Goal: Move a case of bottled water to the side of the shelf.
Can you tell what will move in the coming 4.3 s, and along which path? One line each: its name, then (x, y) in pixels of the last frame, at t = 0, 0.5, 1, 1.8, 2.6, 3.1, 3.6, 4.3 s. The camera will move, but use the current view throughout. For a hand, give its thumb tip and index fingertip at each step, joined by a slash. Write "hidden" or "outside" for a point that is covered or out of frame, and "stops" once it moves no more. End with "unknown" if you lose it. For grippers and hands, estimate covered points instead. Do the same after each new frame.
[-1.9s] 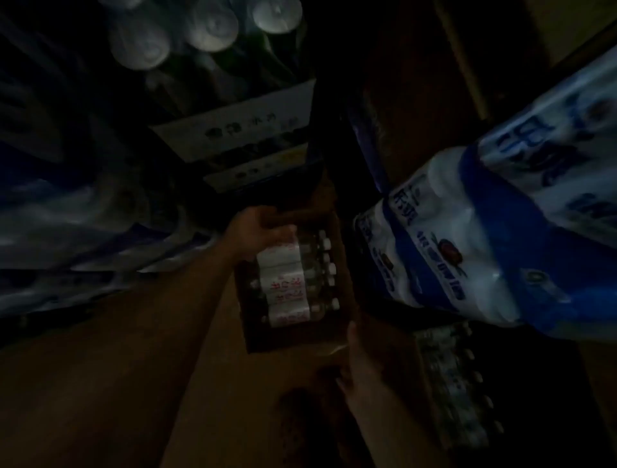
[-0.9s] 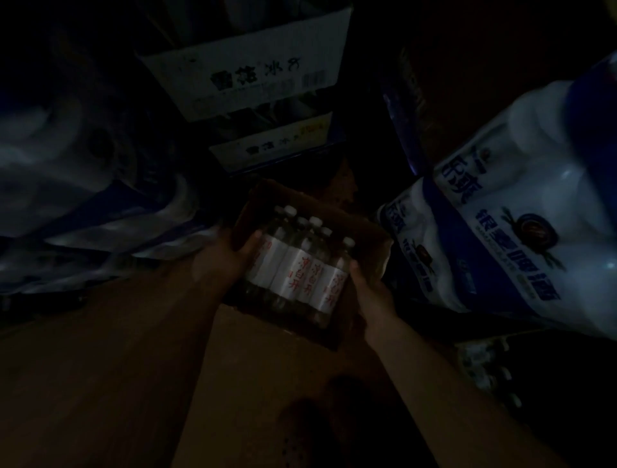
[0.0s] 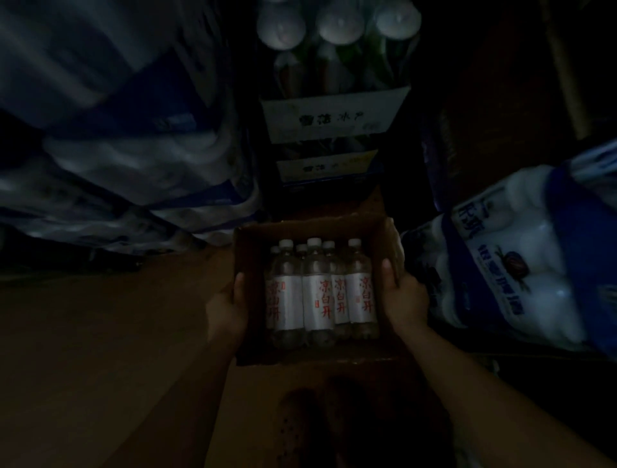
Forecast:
small cardboard case of red-and-white labelled water bottles: (317, 291) (173, 406) hidden hidden hidden hidden hidden hidden
water bottle with red-and-white label: (318, 293) (186, 448) hidden hidden hidden hidden hidden hidden
left hand: (240, 273)/(250, 300) outside unknown
right hand: (388, 259)/(386, 278) (426, 183)/(474, 309) unknown

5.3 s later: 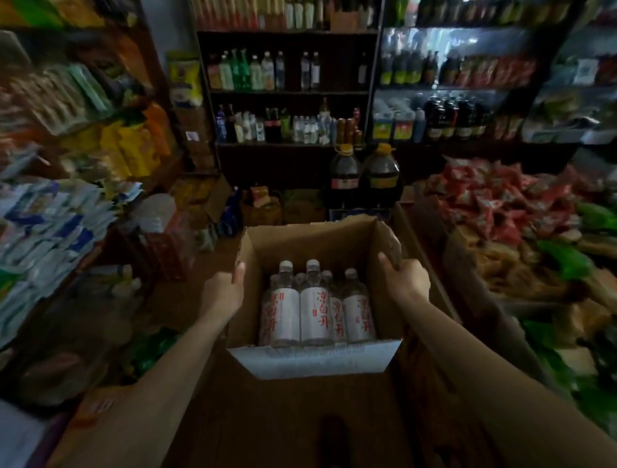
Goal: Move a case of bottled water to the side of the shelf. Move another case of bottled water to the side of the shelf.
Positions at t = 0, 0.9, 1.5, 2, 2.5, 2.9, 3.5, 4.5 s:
small cardboard case of red-and-white labelled water bottles: (315, 297) (260, 164) (236, 165) (229, 184) (227, 213) (226, 228) (223, 229) hidden
water bottle with red-and-white label: (314, 308) (260, 169) (238, 167) (228, 185) (226, 214) (226, 229) (223, 231) hidden
left hand: (240, 261)/(239, 292) (221, 159)/(224, 174) (210, 171)/(215, 181) (212, 195)/(219, 195) (215, 227)/(221, 224) (216, 243)/(222, 240) (214, 237)/(218, 238) (164, 145)/(160, 152)
right hand: (382, 252)/(386, 274) (283, 140)/(286, 149) (244, 148)/(250, 154) (227, 168)/(237, 176) (228, 201)/(235, 205) (225, 215)/(232, 218) (223, 219)/(226, 221) (159, 134)/(167, 141)

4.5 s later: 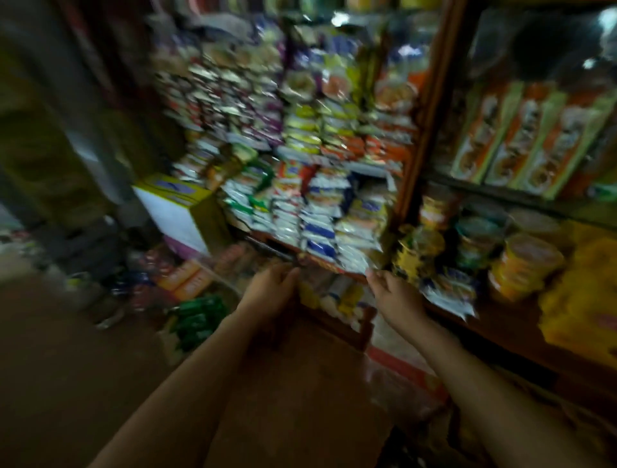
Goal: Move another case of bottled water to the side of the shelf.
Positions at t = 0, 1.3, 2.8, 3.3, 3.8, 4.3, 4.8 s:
left hand: (297, 271)/(297, 270) outside outside outside outside outside outside
right hand: (366, 270)/(370, 294) outside outside outside outside outside outside

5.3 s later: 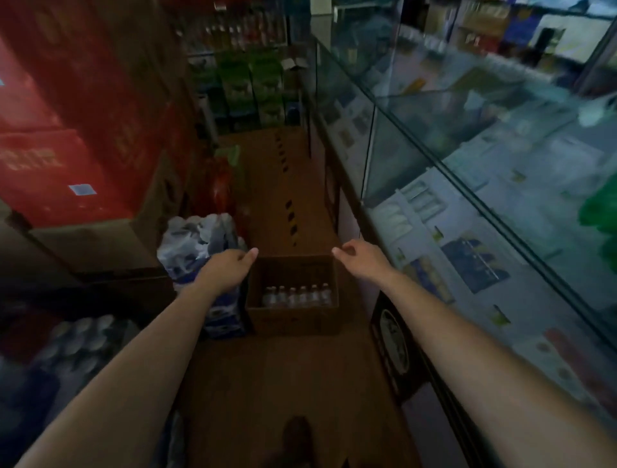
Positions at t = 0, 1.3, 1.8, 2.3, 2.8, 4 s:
large brown cardboard case of clear water bottles: (294, 294) (294, 300) (294, 310) (294, 309) (305, 309) (266, 287)
left hand: (257, 249)/(245, 275) (261, 265)/(250, 265) (258, 271)/(252, 281) (253, 272)/(251, 287) (251, 281)/(252, 298) (156, 300)/(176, 332)
right hand: (333, 247)/(343, 245) (321, 263)/(337, 268) (328, 269)/(337, 279) (334, 272)/(340, 286) (337, 257)/(345, 271) (293, 203)/(316, 211)

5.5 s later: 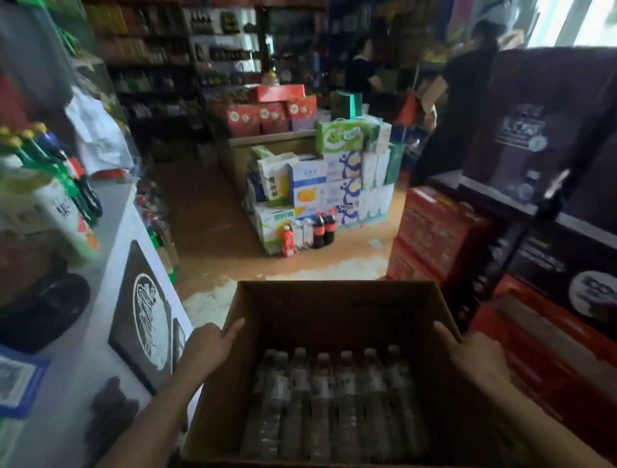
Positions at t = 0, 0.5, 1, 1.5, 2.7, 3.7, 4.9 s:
large brown cardboard case of clear water bottles: (337, 381) (282, 282) (244, 224) (218, 199) (194, 150) (178, 131) (147, 146)
left hand: (240, 318)/(219, 350) (199, 239)/(187, 259) (176, 185)/(168, 203) (161, 161)/(157, 174) (160, 123)/(156, 131) (151, 113)/(151, 115) (129, 123)/(132, 126)
right hand: (435, 320)/(455, 360) (335, 209)/(351, 226) (275, 162)/(289, 173) (241, 148)/(249, 157) (208, 117)/(213, 123) (187, 105)/(190, 109) (144, 116)/(148, 119)

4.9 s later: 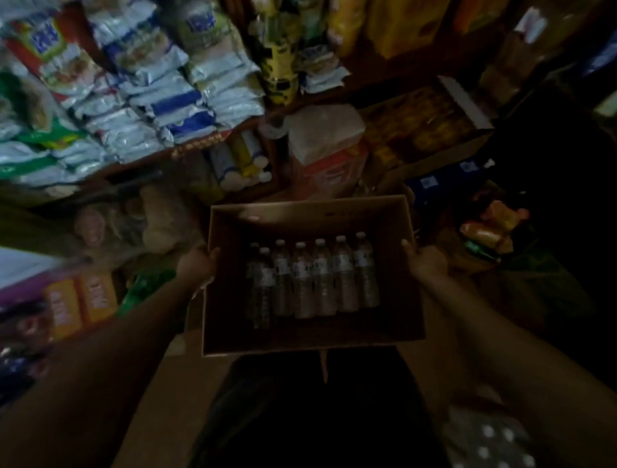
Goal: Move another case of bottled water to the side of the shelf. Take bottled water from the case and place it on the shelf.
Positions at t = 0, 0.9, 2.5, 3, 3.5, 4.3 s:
large brown cardboard case of clear water bottles: (312, 276) (313, 273) (267, 275) stops
water bottle with red-and-white label: hidden hidden (393, 201) (391, 209) (390, 216) (449, 150)
left hand: (219, 249)/(210, 268) (252, 252)/(249, 267) (390, 197)/(391, 199) unknown
right hand: (406, 240)/(413, 260) (354, 219)/(362, 231) (406, 221)/(409, 217) (397, 212)/(397, 206) (400, 203)/(403, 199) (447, 165)/(440, 153)

